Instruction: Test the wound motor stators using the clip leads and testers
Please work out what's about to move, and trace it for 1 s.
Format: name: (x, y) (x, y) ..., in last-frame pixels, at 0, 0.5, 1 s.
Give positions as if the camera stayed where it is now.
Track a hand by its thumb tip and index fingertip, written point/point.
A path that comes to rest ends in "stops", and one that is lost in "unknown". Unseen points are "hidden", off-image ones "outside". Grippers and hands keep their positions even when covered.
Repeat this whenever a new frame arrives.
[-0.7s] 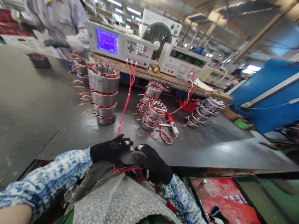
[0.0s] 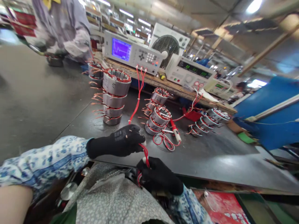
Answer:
left hand: (143, 148)/(144, 147) (147, 158)/(149, 155) (147, 146)/(141, 148)
right hand: (137, 173)/(136, 173) (158, 176)/(163, 182) (178, 156)/(178, 156)

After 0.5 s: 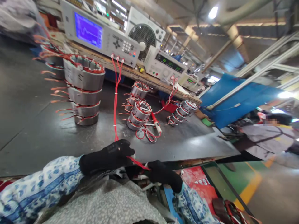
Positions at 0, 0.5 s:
left hand: (131, 156)/(133, 153) (130, 144)/(124, 148)
right hand: (143, 171)/(148, 174) (160, 148)/(161, 148)

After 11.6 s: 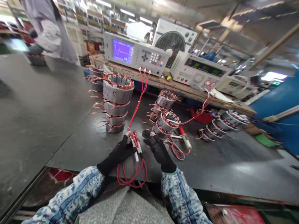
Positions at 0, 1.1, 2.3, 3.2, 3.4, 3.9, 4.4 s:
red and white clip lead: hidden (117, 146) (54, 145) (117, 165) (116, 172) (16, 152) hidden
red and white clip lead: hidden (126, 140) (131, 143) (131, 143) (139, 134) (138, 142) (142, 147)
red and white clip lead: hidden hidden hidden (132, 145) (135, 138) (137, 139) (139, 137)
right hand: (147, 137)/(142, 132) (129, 136)/(133, 135) unknown

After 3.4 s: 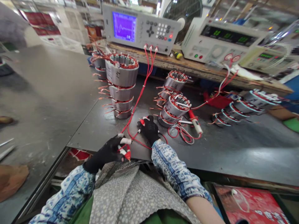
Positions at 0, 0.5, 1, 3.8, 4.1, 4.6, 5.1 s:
red and white clip lead: (125, 152) (39, 133) hidden (98, 131) (124, 116) (141, 111) (135, 126)
red and white clip lead: (146, 119) (145, 127) (149, 131) (175, 142) (156, 147) (153, 132) (149, 112)
red and white clip lead: (142, 123) (144, 124) (147, 122) (180, 132) (153, 136) (151, 121) (146, 98)
stack of four large wound stators: (122, 86) (122, 86) (122, 86) (122, 86) (122, 86) (129, 94) (120, 87)
left hand: (126, 158)/(128, 143) (30, 126)/(41, 129) unknown
right hand: (139, 123)/(141, 119) (145, 129)/(141, 125) (141, 125)/(144, 124) (170, 129)/(173, 133) (146, 138)/(149, 134) unknown

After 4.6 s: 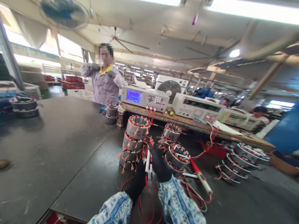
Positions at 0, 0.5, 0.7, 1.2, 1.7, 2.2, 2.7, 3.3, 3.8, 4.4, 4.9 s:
red and white clip lead: (143, 159) (137, 179) (113, 142) (115, 128) (114, 129) (114, 128) (114, 136) (116, 147) (115, 146) (114, 146) (97, 139)
red and white clip lead: (158, 191) (153, 165) (151, 152) (140, 143) (140, 143) (140, 143) (138, 142) (137, 151) (136, 154) (136, 154) (133, 149)
red and white clip lead: (154, 174) (151, 151) (149, 138) (148, 130) (151, 127) (151, 127) (142, 139) (140, 154) (149, 141) (149, 140) (138, 152)
left hand: (148, 168)/(152, 170) (135, 173)/(138, 180) (117, 146)/(114, 150) (117, 131)/(112, 135) (116, 130)/(111, 136) (116, 130)/(111, 137) (114, 138)/(110, 143) (117, 149)/(112, 153) (116, 146)/(112, 150) (116, 146)/(111, 152) (102, 143)/(103, 152)

